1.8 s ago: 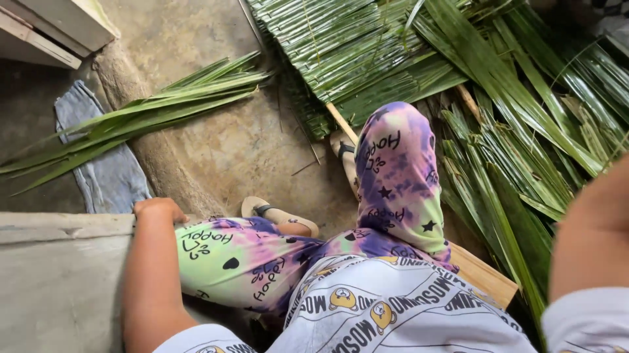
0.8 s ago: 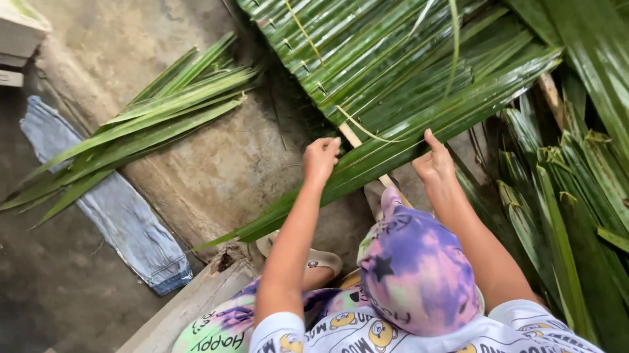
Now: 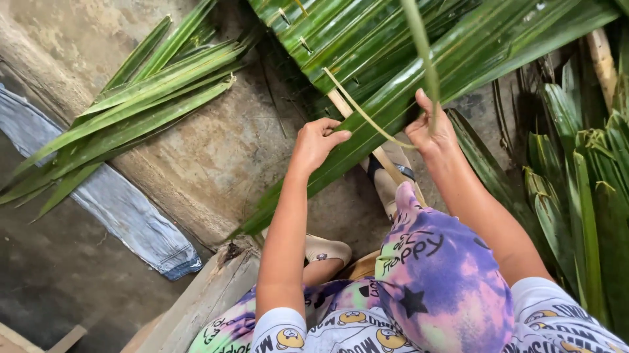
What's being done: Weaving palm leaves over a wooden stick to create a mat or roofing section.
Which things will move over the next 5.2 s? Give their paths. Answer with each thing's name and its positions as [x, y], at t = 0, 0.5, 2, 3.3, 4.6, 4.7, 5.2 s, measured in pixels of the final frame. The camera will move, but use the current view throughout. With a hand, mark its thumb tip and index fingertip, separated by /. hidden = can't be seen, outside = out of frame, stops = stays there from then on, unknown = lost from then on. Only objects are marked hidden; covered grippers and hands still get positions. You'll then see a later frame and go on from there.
long green palm leaves: [388, 110] [388, 114] [386, 111] [379, 113] [372, 106] stops
left hand: [347, 134]/[340, 128] [343, 133]/[333, 120] [344, 141]/[339, 125] [341, 138]/[336, 120] [337, 121]/[329, 103] stops
right hand: [420, 95]/[426, 91] [410, 108]/[414, 104] [411, 108]/[410, 106] [399, 106]/[403, 106] [382, 96]/[387, 98] [383, 95]/[389, 98] [381, 97]/[389, 106]

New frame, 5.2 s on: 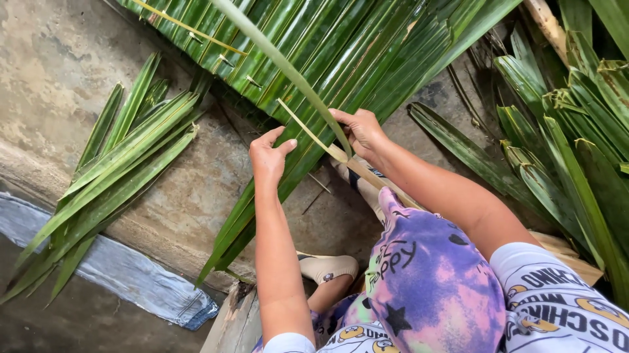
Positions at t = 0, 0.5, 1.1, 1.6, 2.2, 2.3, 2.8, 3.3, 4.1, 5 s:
long green palm leaves: [319, 123] [318, 124] [318, 125] [317, 124] [311, 124] [313, 122] [312, 117] [313, 111] [363, 90] [367, 79]
woven palm leaf panel: [295, 47] [295, 47] [295, 47] [295, 47] [295, 47] [295, 47] [295, 47] [295, 47] [328, 62] [299, 36]
flat wooden stick: [364, 174] [364, 174] [364, 174] [364, 174] [364, 174] [364, 174] [364, 174] [364, 174] [347, 150] [353, 163]
left hand: [292, 145]/[283, 131] [292, 146]/[283, 132] [292, 147]/[281, 132] [292, 147]/[282, 132] [290, 146]/[277, 132] [291, 145]/[271, 133] [302, 122]/[274, 133] [304, 120]/[278, 130] [309, 118]/[296, 128] [308, 114]/[302, 120]
right hand: [329, 112]/[342, 119] [325, 113]/[336, 120] [328, 116]/[335, 119] [325, 119]/[335, 122] [322, 120]/[331, 122] [321, 118]/[330, 121] [318, 113]/[324, 113] [308, 106]/[320, 106] [315, 108]/[329, 115] [381, 46]/[388, 45]

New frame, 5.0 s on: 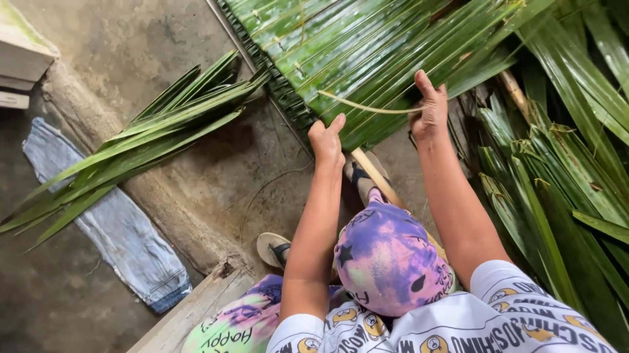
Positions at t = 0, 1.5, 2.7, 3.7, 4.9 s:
long green palm leaves: [403, 96] [390, 90] [382, 85] [379, 80] [380, 79]
woven palm leaf panel: [359, 44] [349, 56] stops
flat wooden stick: [369, 169] [373, 162] [373, 152] [362, 153] [362, 152]
left hand: [345, 113]/[337, 117] [335, 111]/[337, 122] [316, 81]/[320, 86] [328, 97]/[313, 85] [330, 99]/[315, 83]
right hand: [421, 71]/[427, 72] [412, 61]/[413, 70] [422, 58]/[415, 61] [398, 44]/[395, 53] [406, 41]/[409, 53]

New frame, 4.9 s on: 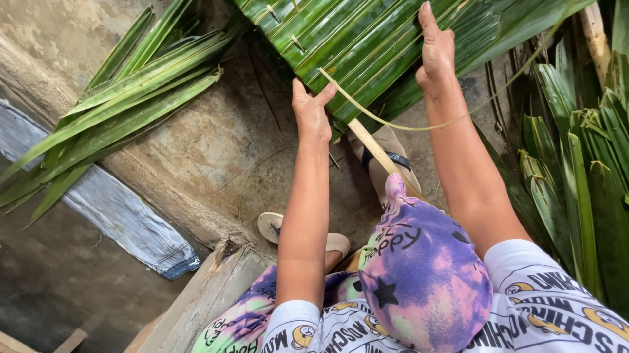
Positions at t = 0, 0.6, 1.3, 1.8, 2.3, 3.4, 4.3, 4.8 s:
long green palm leaves: [393, 59] [385, 67] [399, 60] [401, 55] [403, 52] [405, 49] [407, 46] [411, 44]
thin pale stitching strip: [413, 128] [413, 128] [413, 128] [413, 128] hidden [373, 127] [413, 105] [413, 117]
woven palm leaf panel: [354, 31] [350, 36] [359, 37] [364, 27] [362, 25] [366, 25] [370, 28] [374, 23]
flat wooden stick: [371, 144] [369, 144] [359, 130] [359, 132] [361, 131] [366, 128] [379, 135] [385, 135]
left hand: [334, 88]/[315, 68] [332, 83]/[313, 69] [329, 82]/[313, 66] outside/[291, 1] unknown
right hand: [426, 8]/[427, 21] [394, 40]/[390, 47] [351, 69]/[350, 73] [354, 69]/[352, 74] [355, 68]/[353, 71] [360, 63]/[359, 68] [368, 54]/[365, 58] [374, 51]/[368, 57]

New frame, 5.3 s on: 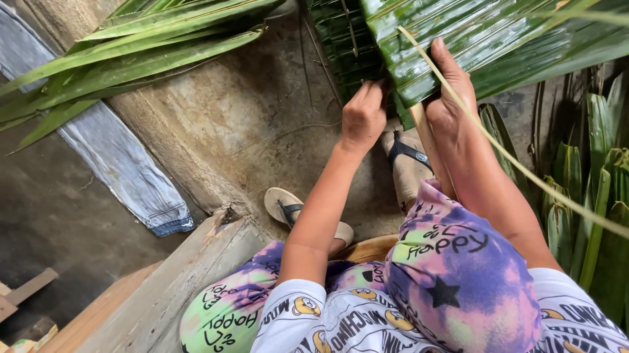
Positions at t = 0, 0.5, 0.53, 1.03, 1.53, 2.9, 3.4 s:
long green palm leaves: [480, 44] [474, 47] [473, 47] [474, 46] [479, 45] [483, 38] [494, 50]
thin pale stitching strip: [477, 123] [471, 125] [470, 125] [470, 117] [472, 124] hidden [423, 86]
woven palm leaf panel: [447, 20] [441, 23] [440, 23] [439, 23] [441, 20] [442, 2] [463, 9]
flat wooden stick: [427, 137] [423, 137] [423, 137] [420, 133] [422, 133] [401, 111] [414, 120]
left hand: [374, 101]/[383, 86] [393, 92]/[391, 75] [393, 92]/[391, 75] [396, 91]/[392, 73] [397, 92]/[398, 74] unknown
right hand: [438, 45]/[428, 48] [434, 48]/[426, 52] [434, 47]/[425, 53] [434, 44]/[422, 50] [432, 46]/[424, 50] [422, 40]/[424, 58] [434, 51]/[424, 64]

